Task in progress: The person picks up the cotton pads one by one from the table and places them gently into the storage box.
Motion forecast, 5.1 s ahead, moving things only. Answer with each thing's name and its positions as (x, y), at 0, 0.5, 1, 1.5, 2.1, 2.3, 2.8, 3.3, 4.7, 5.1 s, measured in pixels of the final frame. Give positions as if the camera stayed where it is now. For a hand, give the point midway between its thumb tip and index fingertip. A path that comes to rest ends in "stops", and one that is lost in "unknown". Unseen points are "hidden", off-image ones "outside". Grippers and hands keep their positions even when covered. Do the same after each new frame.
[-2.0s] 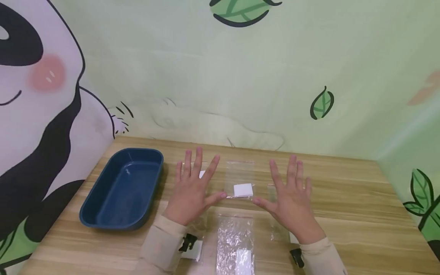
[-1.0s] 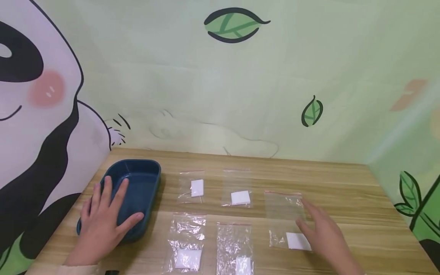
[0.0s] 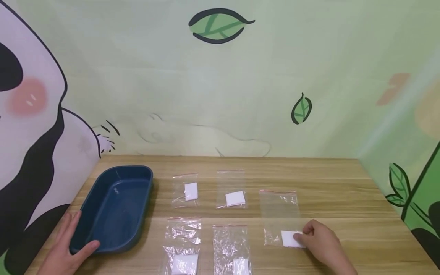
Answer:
large clear zip bag with white cotton pad: (282, 219) (289, 226) (290, 218) (287, 217) (280, 211) (277, 211) (270, 209) (263, 207) (238, 197) (230, 193)
right hand: (289, 225) (295, 222) (300, 213) (292, 211) (287, 204) (286, 204) (281, 199) (274, 197) (253, 188) (244, 185)

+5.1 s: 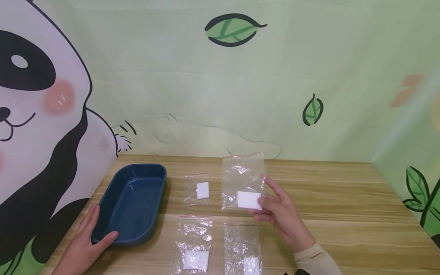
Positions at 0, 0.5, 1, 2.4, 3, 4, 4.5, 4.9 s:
large clear zip bag with white cotton pad: (243, 183) (231, 180) (213, 179) (157, 185) (138, 192) (137, 200) (136, 200) (138, 206)
right hand: (255, 184) (244, 181) (226, 179) (174, 181) (155, 187) (139, 200) (136, 198) (139, 189)

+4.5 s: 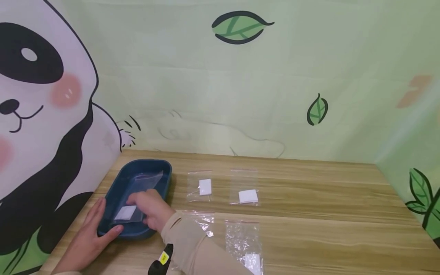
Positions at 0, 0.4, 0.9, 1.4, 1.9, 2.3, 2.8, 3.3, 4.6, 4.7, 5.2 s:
right hand: (140, 193) (143, 184) (157, 187) (185, 182) (228, 168) (252, 170) (241, 177) (241, 183) stops

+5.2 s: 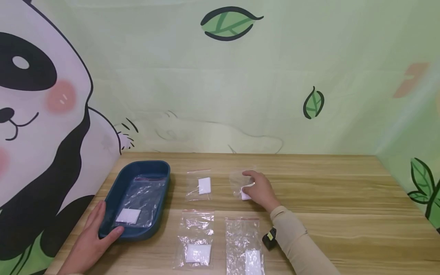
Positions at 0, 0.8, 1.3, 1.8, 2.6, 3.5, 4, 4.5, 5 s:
small clear zip bag with white cotton pad: (243, 185) (238, 180) (231, 177) (229, 176) (224, 177) (207, 175) (200, 176) (194, 175) (181, 178)
right hand: (239, 178) (238, 173) (237, 171) (236, 172) (231, 172) (216, 170) (208, 169) (203, 168) (190, 169)

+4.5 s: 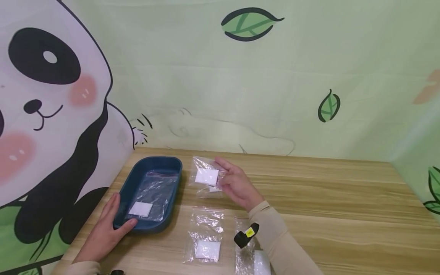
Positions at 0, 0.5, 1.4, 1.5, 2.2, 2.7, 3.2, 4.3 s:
small clear zip bag with white cotton pad: (207, 173) (194, 175) (160, 183) (156, 185) (148, 186) (150, 192) stops
right hand: (215, 167) (202, 167) (169, 174) (165, 175) (152, 175) (152, 180) (156, 176) (175, 167)

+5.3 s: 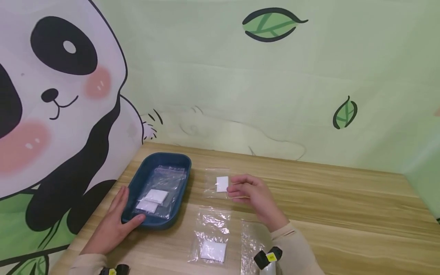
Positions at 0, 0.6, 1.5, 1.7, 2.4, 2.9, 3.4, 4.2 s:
crinkled clear zip bag with white cotton pad: (255, 248) (255, 248) (255, 248) (255, 248) (266, 238) (267, 234) (270, 233) (263, 225)
right hand: (230, 180) (262, 196) (264, 213) (262, 214) (260, 226) (261, 232) (264, 233) (263, 226)

